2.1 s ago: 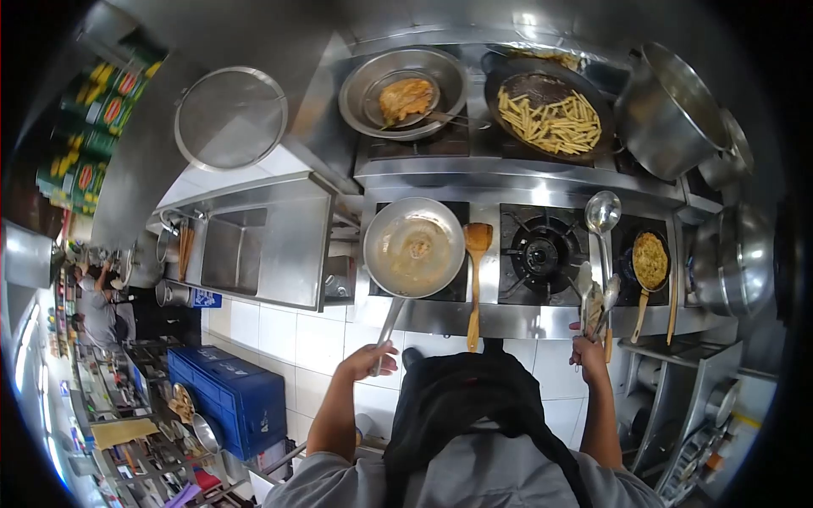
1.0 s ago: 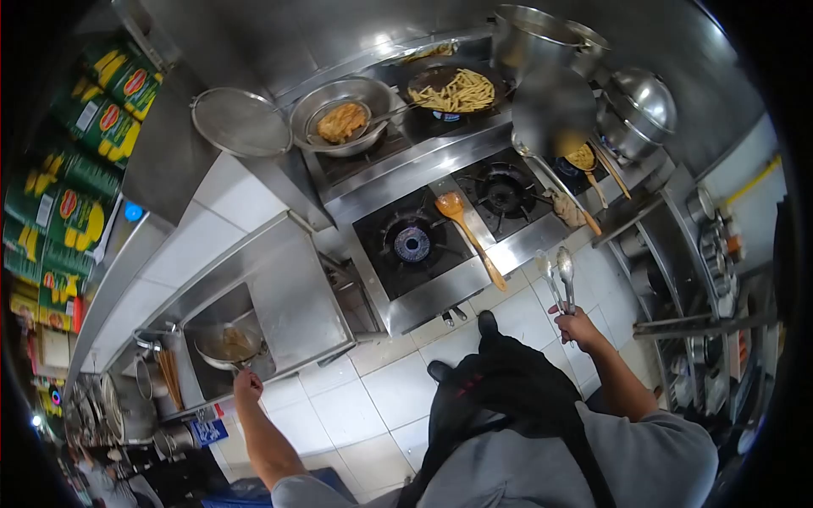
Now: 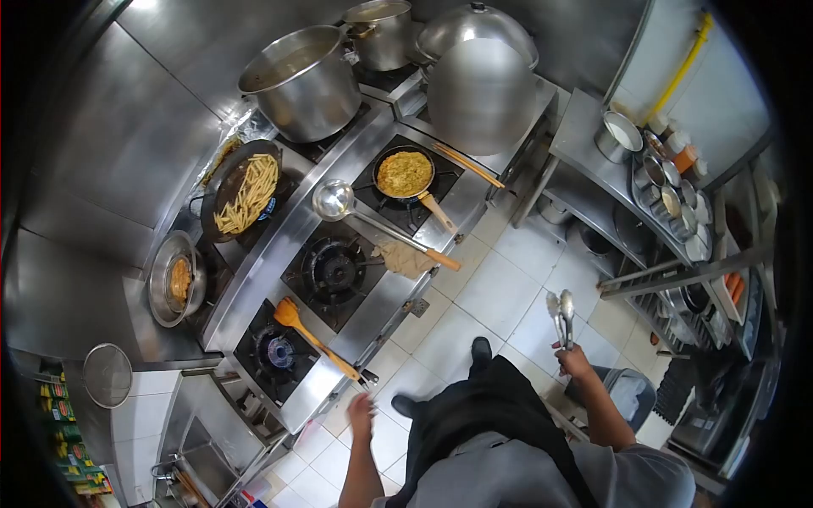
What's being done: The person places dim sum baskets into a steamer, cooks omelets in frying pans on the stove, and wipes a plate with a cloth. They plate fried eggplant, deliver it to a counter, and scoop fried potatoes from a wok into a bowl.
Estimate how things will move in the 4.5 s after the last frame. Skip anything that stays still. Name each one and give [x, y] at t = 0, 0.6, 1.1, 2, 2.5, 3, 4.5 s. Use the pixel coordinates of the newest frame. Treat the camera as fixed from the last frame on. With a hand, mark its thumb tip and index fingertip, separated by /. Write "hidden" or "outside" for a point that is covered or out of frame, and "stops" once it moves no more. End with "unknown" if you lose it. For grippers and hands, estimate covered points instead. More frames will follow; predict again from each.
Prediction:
small wooden-handled pan with omelet: [404, 175] [403, 176] [289, 293] [267, 356] stops
metal tongs: [561, 320] [599, 323] [522, 278] [469, 261] [463, 259] [503, 316] [474, 335]
left hand: [367, 395]/[368, 391] [436, 199]/[437, 210] [323, 344]/[326, 358] [293, 393]/[300, 405] [289, 399]/[296, 410] [283, 403]/[288, 412] [278, 406]/[276, 409]
right hand: [557, 352]/[554, 347] [590, 345]/[587, 342] [507, 292]/[512, 298] [444, 267]/[442, 266] [444, 268]/[443, 271] [485, 323]/[489, 329] [463, 352]/[467, 354]

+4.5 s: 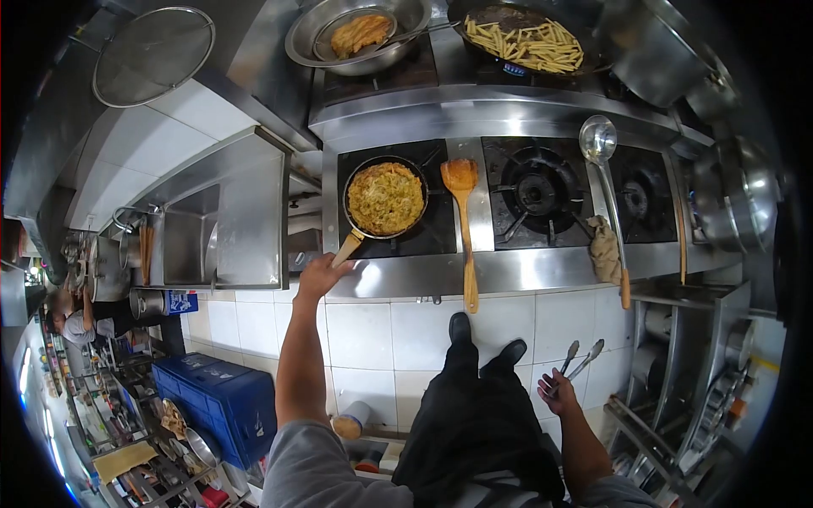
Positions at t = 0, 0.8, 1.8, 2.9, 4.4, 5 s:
metal tongs: [575, 363] [573, 373] [596, 349] [550, 323] hidden hidden
left hand: [351, 261]/[340, 260] [404, 294]/[399, 287] [402, 293]/[399, 288] [570, 365]/[564, 337] outside outside
right hand: [555, 367]/[551, 370] [554, 378]/[549, 379] [581, 348]/[575, 349] [544, 368]/[549, 348] [779, 260]/[773, 246] [712, 382]/[708, 372]

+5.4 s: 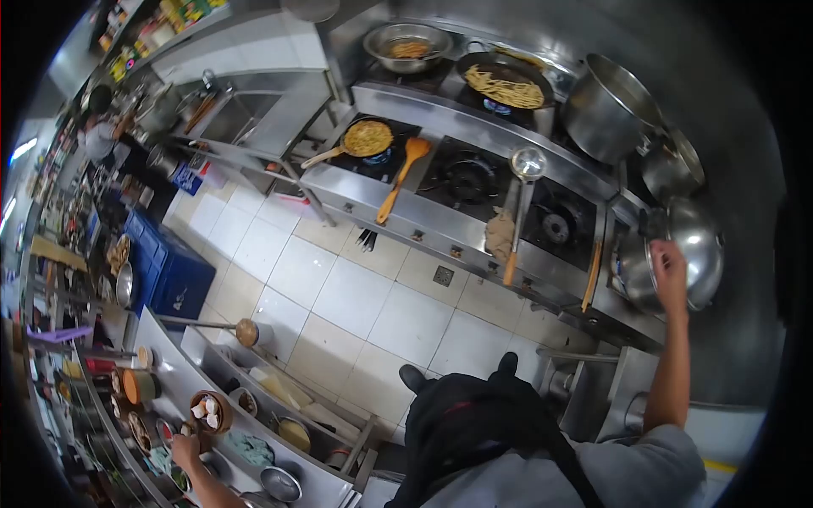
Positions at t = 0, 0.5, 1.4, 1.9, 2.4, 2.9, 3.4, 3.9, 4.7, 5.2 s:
metal tongs: [188, 429] [351, 346] [719, 245] [710, 262] [534, 253] [193, 475] [192, 456] [197, 447] [625, 180] [721, 217]
domed steel steamer lid: [689, 251] [692, 250] [726, 244] [726, 243] [678, 253] [680, 256] [682, 258] [684, 262] [695, 250] [729, 244]
bamboo basket of folded white dumplings: [210, 410] [348, 296] [703, 265] [689, 285] stops
bamboo basket of round white dumplings: [192, 439] [192, 439] [192, 439] [192, 439] [192, 439] [192, 439] [191, 438] [208, 425] [604, 201] [718, 243]
left hand: [193, 434]/[183, 439] [314, 322]/[287, 323] [719, 242]/[715, 228] [709, 261]/[706, 248] [535, 269]/[505, 280] [202, 476]/[202, 484] [192, 459]/[195, 467] [197, 450]/[187, 461] [629, 186]/[618, 177] [723, 212]/[718, 200]
right hand: [659, 246]/[657, 241] [722, 231]/[722, 227] [756, 253]/[753, 253] [756, 253]/[754, 257] [716, 226]/[716, 221] [600, 248]/[605, 237] [556, 255]/[562, 247] [688, 232]/[691, 228] [727, 235]/[728, 231] [758, 254]/[754, 255]

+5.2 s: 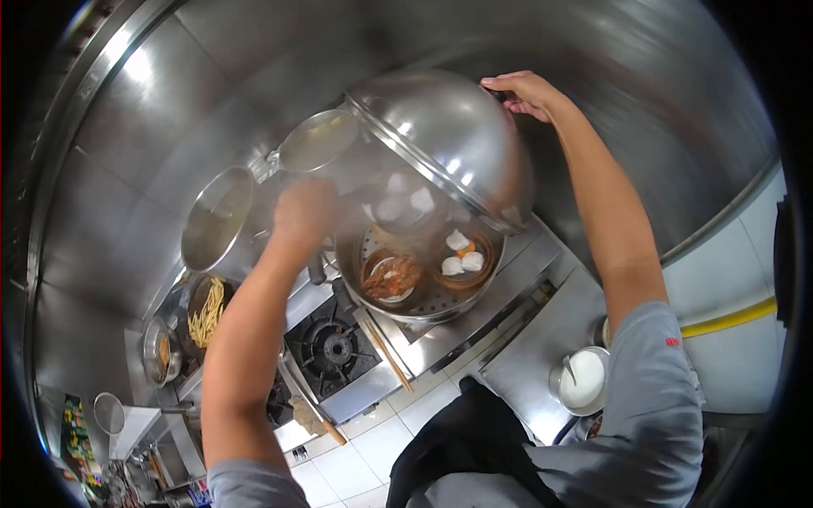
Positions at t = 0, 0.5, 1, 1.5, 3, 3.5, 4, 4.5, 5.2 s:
metal tongs: [352, 199] hidden hidden hidden hidden [350, 182] [282, 356] [254, 474] hidden
domed steel steamer lid: [441, 144] [436, 148] [440, 143] [439, 141] [437, 136] [442, 136] [433, 159] [419, 238] hidden
bamboo basket of round white dumplings: [405, 203] [431, 201] [453, 200] [453, 200] [453, 200] [453, 200] hidden hidden hidden
left hand: [340, 201]/[323, 200] [430, 159]/[420, 125] [442, 154]/[435, 117] [470, 117]/[470, 100] [462, 154]/[471, 118] [351, 180]/[323, 173] [340, 206]/[323, 199] [257, 491]/[271, 498] unknown
right hand: [484, 79]/[485, 86] [486, 78]/[488, 85] [485, 74]/[488, 83] [487, 74]/[486, 83] [493, 72]/[492, 83] [490, 73]/[491, 83] [465, 84]/[468, 92] [380, 195]/[388, 176] outside

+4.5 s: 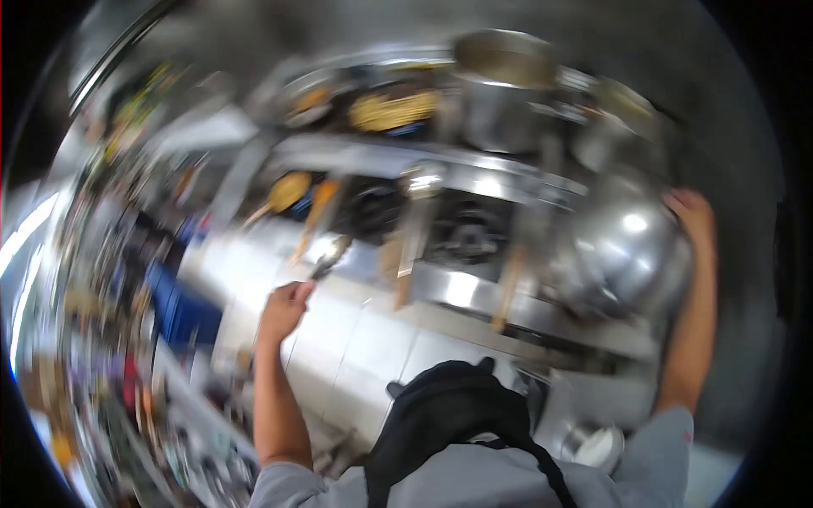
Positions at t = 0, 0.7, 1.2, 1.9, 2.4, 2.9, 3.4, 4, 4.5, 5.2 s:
small wooden-handled pan with omelet: [288, 192] [288, 192] [288, 192] [288, 192] [286, 194] [266, 195] [181, 207] [137, 212] [195, 232] [290, 194]
metal tongs: [325, 262] outside outside hidden hidden hidden hidden hidden hidden hidden
left hand: [312, 280]/[308, 297] outside outside [222, 318]/[230, 320] [267, 221]/[269, 226] [251, 220]/[250, 234] [184, 227]/[189, 238] [144, 234]/[150, 241] [193, 262]/[192, 274] [269, 219]/[269, 233]
right hand: [670, 195]/[676, 191] [271, 349]/[267, 344] [304, 345]/[302, 342] [315, 316]/[320, 313] [356, 390]/[359, 391] [317, 366]/[321, 369] [341, 342]/[346, 344] [336, 322]/[341, 325] [334, 332]/[337, 335] [322, 412]/[323, 414]

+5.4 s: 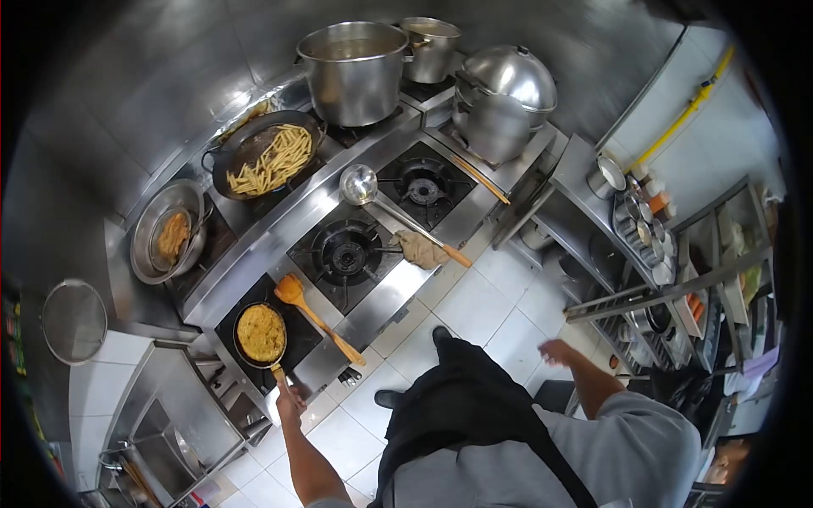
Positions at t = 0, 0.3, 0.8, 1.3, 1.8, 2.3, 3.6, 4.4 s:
long wooden chopstick: [479, 179] [479, 179] [477, 180] [313, 294] [243, 371] [234, 367] [245, 357] [226, 348]
long wooden chopstick: [481, 177] [481, 177] [478, 178] [314, 291] [256, 341] [244, 345] [259, 330] [249, 319]
left hand: [277, 379]/[295, 388] [284, 423]/[290, 425] [384, 430]/[387, 438] [338, 314]/[345, 310] [239, 392]/[240, 392] [218, 384]/[218, 384] [231, 365]/[231, 368] [226, 354]/[223, 356]
right hand: [539, 343]/[539, 348] [508, 215]/[510, 212] [491, 200]/[492, 196] [354, 308]/[353, 315] [270, 331]/[268, 331] [258, 332]/[263, 331] [276, 316]/[280, 314] [269, 311]/[273, 307]

